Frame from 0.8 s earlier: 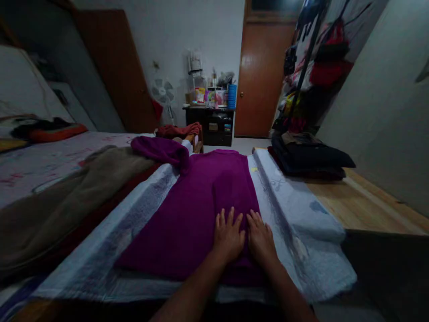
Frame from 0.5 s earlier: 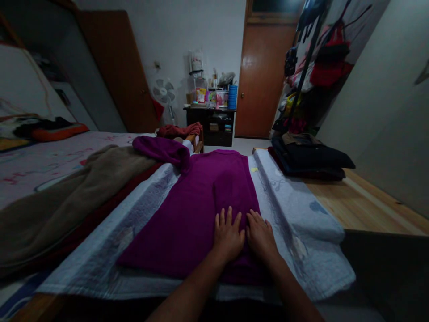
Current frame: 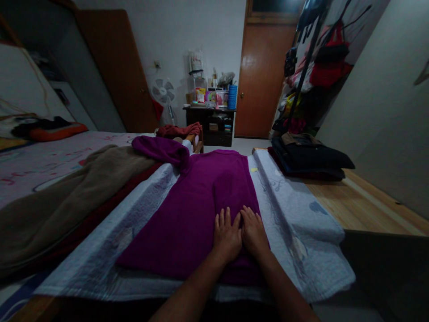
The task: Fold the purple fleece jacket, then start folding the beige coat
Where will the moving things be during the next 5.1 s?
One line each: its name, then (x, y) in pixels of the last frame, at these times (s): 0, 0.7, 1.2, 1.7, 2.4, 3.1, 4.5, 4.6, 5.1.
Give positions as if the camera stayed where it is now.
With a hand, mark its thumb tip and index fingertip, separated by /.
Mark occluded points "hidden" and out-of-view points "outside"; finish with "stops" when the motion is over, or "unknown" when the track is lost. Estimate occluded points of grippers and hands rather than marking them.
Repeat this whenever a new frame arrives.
left hand: (241, 229)/(240, 214) (241, 230)/(237, 212) (239, 230)/(237, 213) (239, 231)/(233, 212) (234, 209)/(233, 196) stops
right hand: (246, 225)/(240, 211) (245, 225)/(247, 210) (245, 210)/(243, 203) (239, 211)/(241, 198) (238, 210)/(240, 199) (243, 207)/(250, 197) (239, 193)/(247, 185) (238, 190)/(242, 181) (236, 191)/(239, 182)

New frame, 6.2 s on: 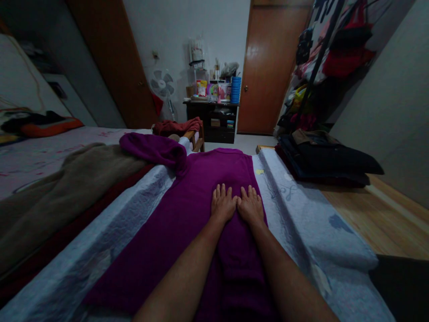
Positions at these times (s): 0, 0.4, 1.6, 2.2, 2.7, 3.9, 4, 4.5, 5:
left hand: (236, 197)/(230, 188) (234, 197)/(228, 187) (222, 189)/(219, 179) (220, 185)/(221, 179) (233, 195)/(230, 184) stops
right hand: (239, 198)/(242, 188) (240, 197)/(248, 188) (234, 173)/(238, 178) (236, 172)/(238, 170) (233, 173)/(236, 168) (235, 170)/(239, 165) (236, 173)/(240, 168) (236, 194)/(241, 183) (239, 228)/(244, 211)

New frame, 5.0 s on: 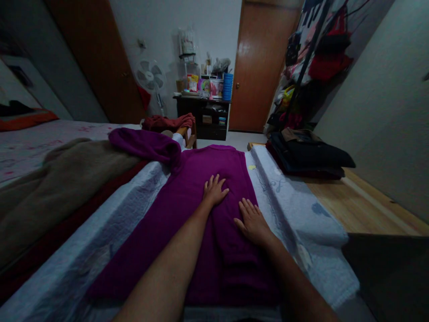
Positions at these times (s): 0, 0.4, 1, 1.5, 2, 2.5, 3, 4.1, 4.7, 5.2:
left hand: (228, 189)/(224, 180) (234, 215)/(231, 201) (231, 233)/(230, 215) (231, 233)/(230, 215) (231, 235)/(230, 216) (231, 235)/(230, 216) (231, 234)/(230, 215) (230, 235)/(227, 213) (224, 234)/(229, 215) (225, 233)/(229, 216)
right hand: (234, 219)/(239, 203) (235, 227)/(240, 209) (244, 252)/(244, 231) (246, 237)/(242, 234) (239, 227)/(241, 211) (236, 220)/(240, 204) (241, 237)/(243, 219) (228, 218)/(226, 204) (230, 235)/(229, 216) (234, 256)/(233, 230)

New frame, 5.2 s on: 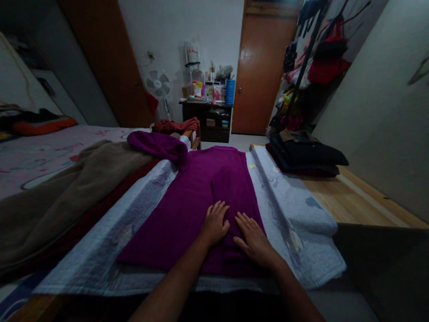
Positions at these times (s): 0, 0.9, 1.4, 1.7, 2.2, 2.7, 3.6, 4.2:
left hand: (226, 221)/(230, 207) (236, 242)/(236, 217) (235, 239)/(231, 212) (237, 234)/(233, 215) (230, 190)/(226, 179) (226, 188)/(223, 179) (218, 183)/(222, 179) (192, 160)/(188, 153)
right hand: (234, 238)/(234, 218) (251, 246)/(238, 222) (242, 208)/(239, 198) (240, 211)/(238, 201) (240, 211)/(238, 200) (238, 210)/(236, 201) (225, 174)/(227, 167) (225, 173)/(228, 168)

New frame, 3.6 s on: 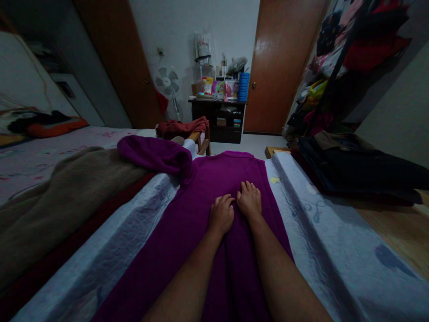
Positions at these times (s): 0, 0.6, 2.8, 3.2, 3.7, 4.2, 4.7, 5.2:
purple fleece jacket: (209, 221) (211, 220) (230, 223) (226, 228) (234, 232) (229, 236) (229, 243) (243, 246)
left hand: (231, 207)/(236, 200) (197, 173)/(192, 164) (229, 186)/(229, 169) (186, 210)/(187, 199) (203, 224)/(209, 206) (198, 261)/(214, 220) (156, 295)/(172, 267) outside/(218, 293)
right hand: (240, 192)/(242, 183) (240, 192)/(243, 183) (262, 175)/(265, 171) (276, 169)/(276, 168) (303, 171)/(304, 171) (249, 189)/(251, 181) (254, 187)/(250, 186) (256, 197)/(261, 183)

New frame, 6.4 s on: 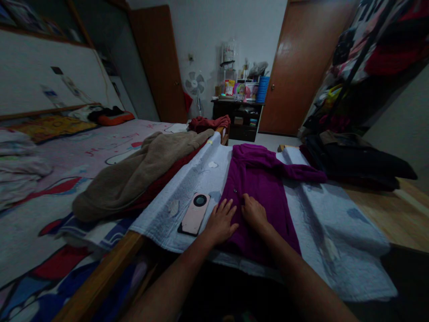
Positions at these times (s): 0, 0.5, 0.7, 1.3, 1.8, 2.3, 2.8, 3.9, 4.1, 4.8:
purple fleece jacket: (258, 199) (259, 196) (259, 196) (259, 196) (256, 195) (254, 198) (252, 193) (260, 185) (259, 185) (254, 183)
left hand: (237, 225)/(236, 207) (236, 218)/(236, 208) (234, 206)/(236, 203) (237, 209)/(238, 197) (239, 213)/(240, 202) (241, 211)/(241, 204) (238, 164)/(238, 160) (245, 162)/(240, 156) stops
right hand: (244, 205)/(243, 200) (239, 222)/(236, 209) (236, 234)/(236, 212) (249, 221)/(246, 222) (249, 205)/(245, 209) (244, 178)/(241, 179) (247, 167)/(248, 171) (274, 162)/(274, 160) (271, 161)/(270, 160) (237, 149)/(237, 148)

